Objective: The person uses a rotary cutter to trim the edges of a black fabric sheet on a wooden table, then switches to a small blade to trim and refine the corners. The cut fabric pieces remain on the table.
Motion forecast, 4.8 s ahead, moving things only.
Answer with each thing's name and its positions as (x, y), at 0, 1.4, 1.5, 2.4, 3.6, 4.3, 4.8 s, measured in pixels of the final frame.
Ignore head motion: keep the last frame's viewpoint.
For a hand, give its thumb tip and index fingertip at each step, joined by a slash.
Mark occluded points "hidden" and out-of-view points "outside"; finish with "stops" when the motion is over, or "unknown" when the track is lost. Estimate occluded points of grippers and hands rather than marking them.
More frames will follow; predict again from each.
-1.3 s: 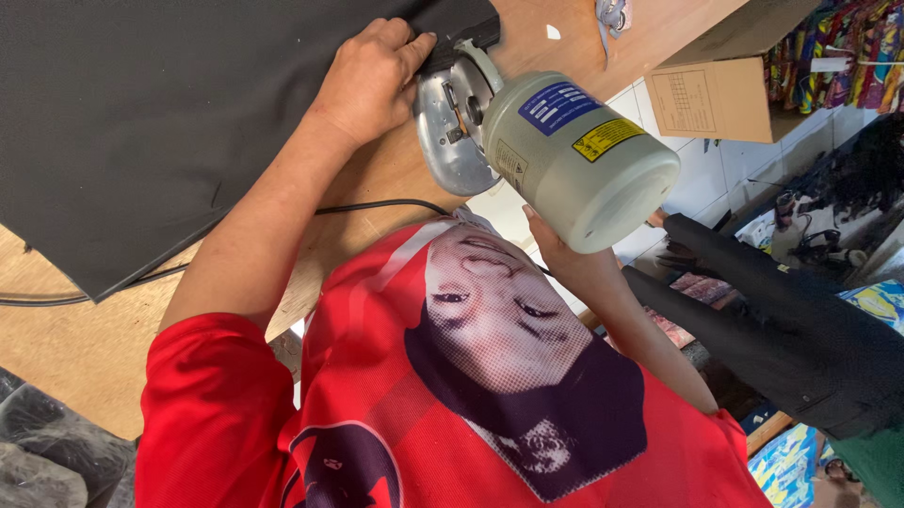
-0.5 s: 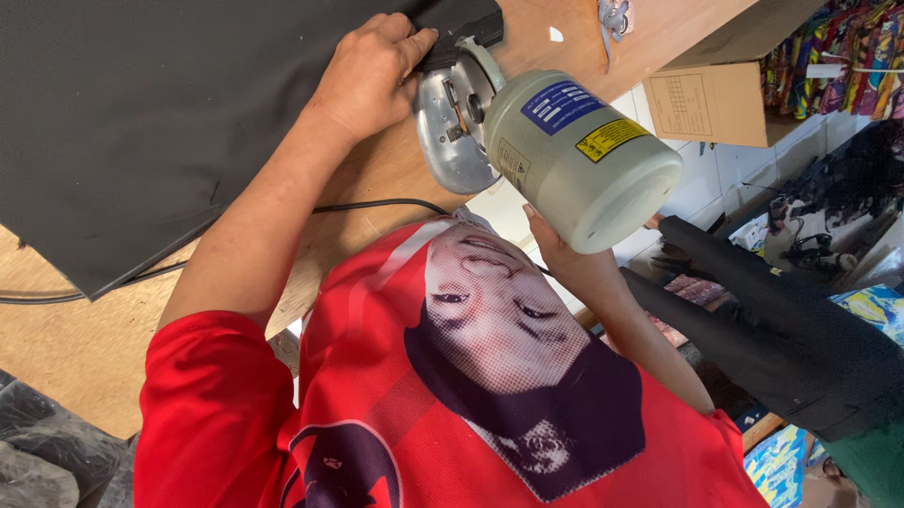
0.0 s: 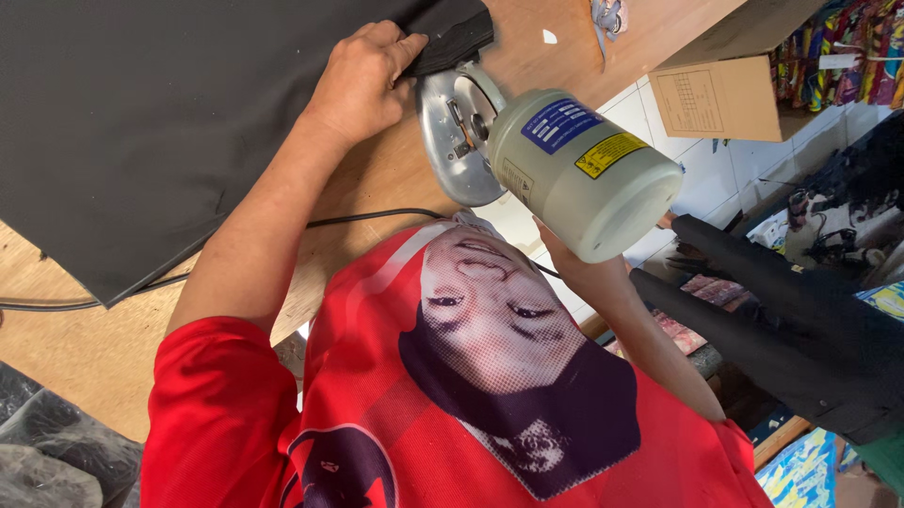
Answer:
grey electric rotary fabric cutter with cord: (558, 162) (565, 185) (567, 186) (570, 182) (718, 185) (804, 122) (804, 101)
large black fabric stack: (167, 102) (212, 63) (213, 63) (281, 217) stops
left hand: (401, 83)/(421, 39) (409, 74)/(400, 66) (407, 69)/(400, 64) (281, 264)/(257, 250) (181, 192)/(160, 188) (344, 161)/(318, 170) (373, 179)/(352, 185)
right hand: (540, 229)/(534, 215) (557, 249)/(560, 242) (558, 252)/(561, 242) (571, 253)/(574, 234) (646, 246)/(660, 244) (729, 196)/(750, 186) (758, 187)/(781, 156)

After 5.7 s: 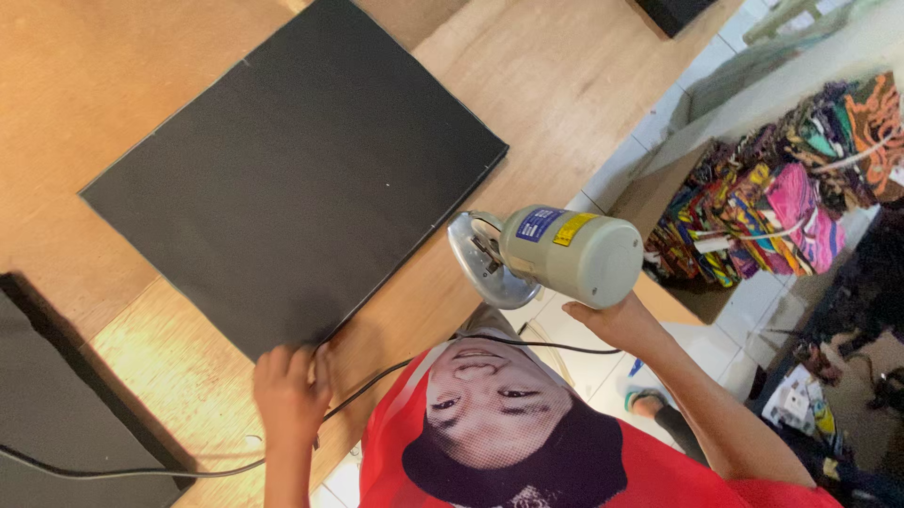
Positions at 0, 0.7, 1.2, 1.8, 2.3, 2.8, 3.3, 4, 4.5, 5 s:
grey electric rotary fabric cutter with cord: (548, 254) (538, 258) (538, 255) (529, 256) (527, 256) (526, 257) (529, 265) (528, 278) (505, 271) (502, 271)
rectangular black fabric stack: (297, 183) (297, 183) (245, 283) (247, 282) (252, 278) (254, 278) (251, 286) (250, 301) (240, 305) (237, 308)
left hand: (319, 354)/(313, 358) (387, 281)/(391, 252) (383, 287)/(380, 280) (379, 279)/(380, 271) (372, 288)/(368, 284) (374, 283)/(370, 276) (389, 280)/(388, 246) stops
right hand: (565, 308)/(569, 281) (548, 322)/(549, 302) (552, 319)/(555, 303) (544, 318)/(545, 301) (546, 317)/(543, 301) (546, 318)/(541, 302) (544, 324)/(543, 312) (544, 334)/(538, 327) (527, 333)/(513, 321) (518, 330)/(507, 317)

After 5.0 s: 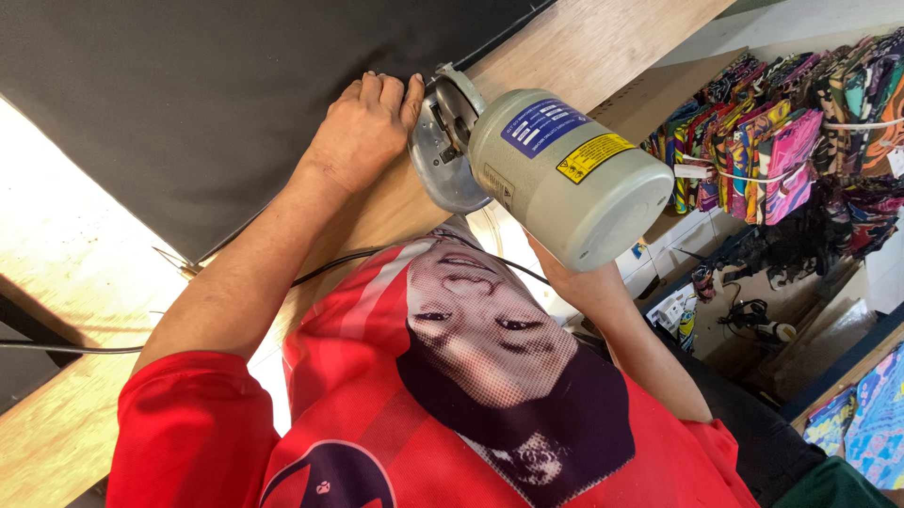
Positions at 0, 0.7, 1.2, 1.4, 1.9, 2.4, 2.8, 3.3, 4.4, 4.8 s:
rectangular black fabric stack: (201, 78) (199, 82) (199, 86) (198, 87) (198, 92) (197, 98) (195, 100) (194, 104) (183, 119) (183, 121)
left hand: (389, 118)/(414, 73) (388, 120)/(412, 74) (388, 122)/(413, 76) (388, 121)/(411, 76) (389, 117)/(410, 75) (380, 124)/(408, 73) (378, 122)/(407, 71) (377, 127)/(406, 69) (376, 117)/(396, 62) (376, 114)/(396, 62)

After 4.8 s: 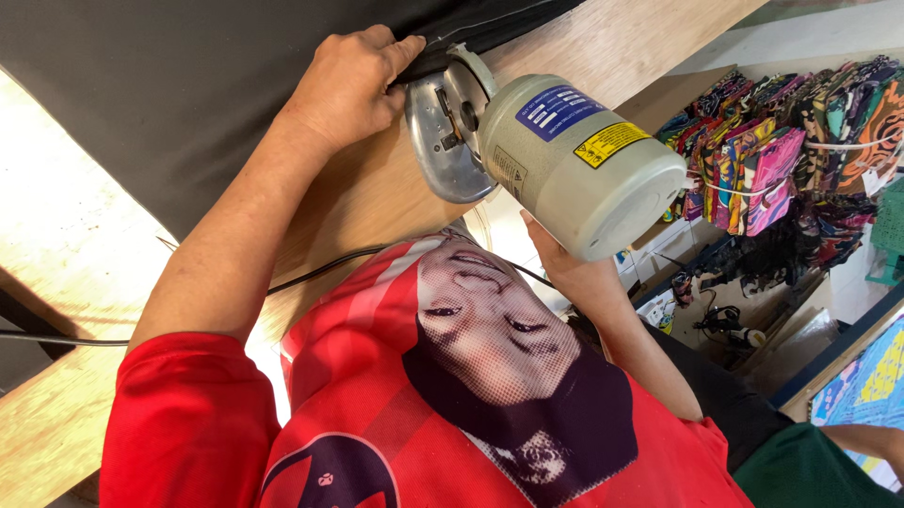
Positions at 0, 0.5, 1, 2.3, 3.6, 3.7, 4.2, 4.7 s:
grey electric rotary fabric cutter with cord: (552, 152) (548, 146) (561, 165) (583, 158) (586, 163) (587, 163) (569, 168) (574, 167)
rectangular black fabric stack: (186, 68) (179, 70) (175, 62) (205, 39) (172, 40) (165, 40) (163, 35) (163, 48)
left hand: (390, 88)/(418, 35) (386, 83)/(413, 32) (384, 89)/(407, 37) (398, 85)/(394, 69) (417, 93)/(423, 47) (415, 86)/(421, 46) (391, 90)/(412, 45) (415, 86)/(419, 46)
right hand: (535, 231)/(525, 214) (520, 222)/(527, 215) (546, 233)/(540, 216) (574, 227)/(571, 215) (577, 220)/(576, 206) (578, 222)/(578, 207) (579, 240)/(571, 218) (568, 228)/(569, 217)

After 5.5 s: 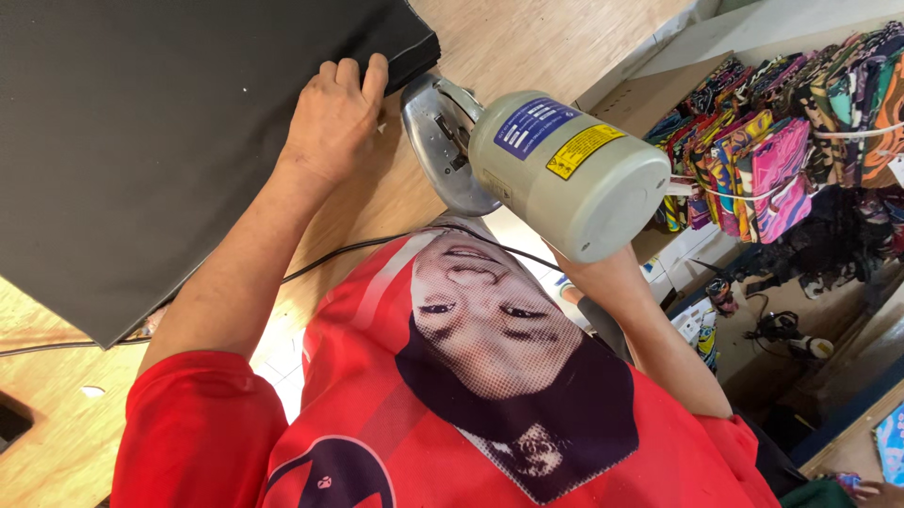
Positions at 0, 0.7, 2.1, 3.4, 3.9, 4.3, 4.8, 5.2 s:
grey electric rotary fabric cutter with cord: (540, 164) (537, 160) (547, 171) (588, 174) (590, 174) (566, 172) (550, 175) (541, 159)
rectangular black fabric stack: (155, 127) (153, 128) (161, 158) (163, 114) (166, 111) (139, 116) (143, 124) (149, 140)
left hand: (364, 116)/(372, 58) (380, 130)/(388, 83) (376, 136)/(370, 116) (382, 125)/(367, 103) (397, 119)/(385, 90) (387, 110)/(391, 65) (379, 105)/(379, 65) (376, 114)/(384, 67)
right hand: (549, 235)/(541, 224) (539, 232)/(533, 223) (550, 237)/(546, 227) (595, 243)/(576, 222) (582, 239)/(576, 226) (568, 243)/(555, 226) (548, 244)/(537, 233) (540, 231)/(529, 219)

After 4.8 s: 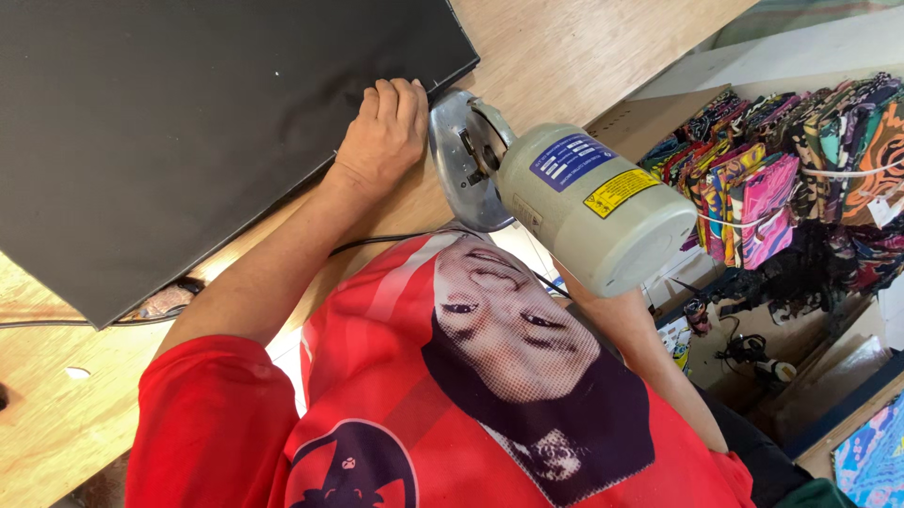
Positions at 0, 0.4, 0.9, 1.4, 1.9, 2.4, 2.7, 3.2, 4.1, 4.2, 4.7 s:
grey electric rotary fabric cutter with cord: (566, 196) (561, 180) (555, 165) (552, 161) (554, 163) (555, 161) (555, 162) (553, 161) (553, 156) stops
rectangular black fabric stack: (177, 113) (180, 129) (174, 140) (173, 147) (174, 150) (178, 155) (177, 155) (175, 156) (171, 158) stops
right hand: (561, 263)/(550, 251) (554, 249)/(544, 237) (556, 241)/(540, 222) (553, 237)/(536, 215) (553, 239)/(537, 218) (559, 239)/(541, 212) (558, 238)/(538, 212) (553, 235)/(536, 218) (550, 232)/(536, 220) (551, 232)/(535, 219) (552, 228)/(538, 213)

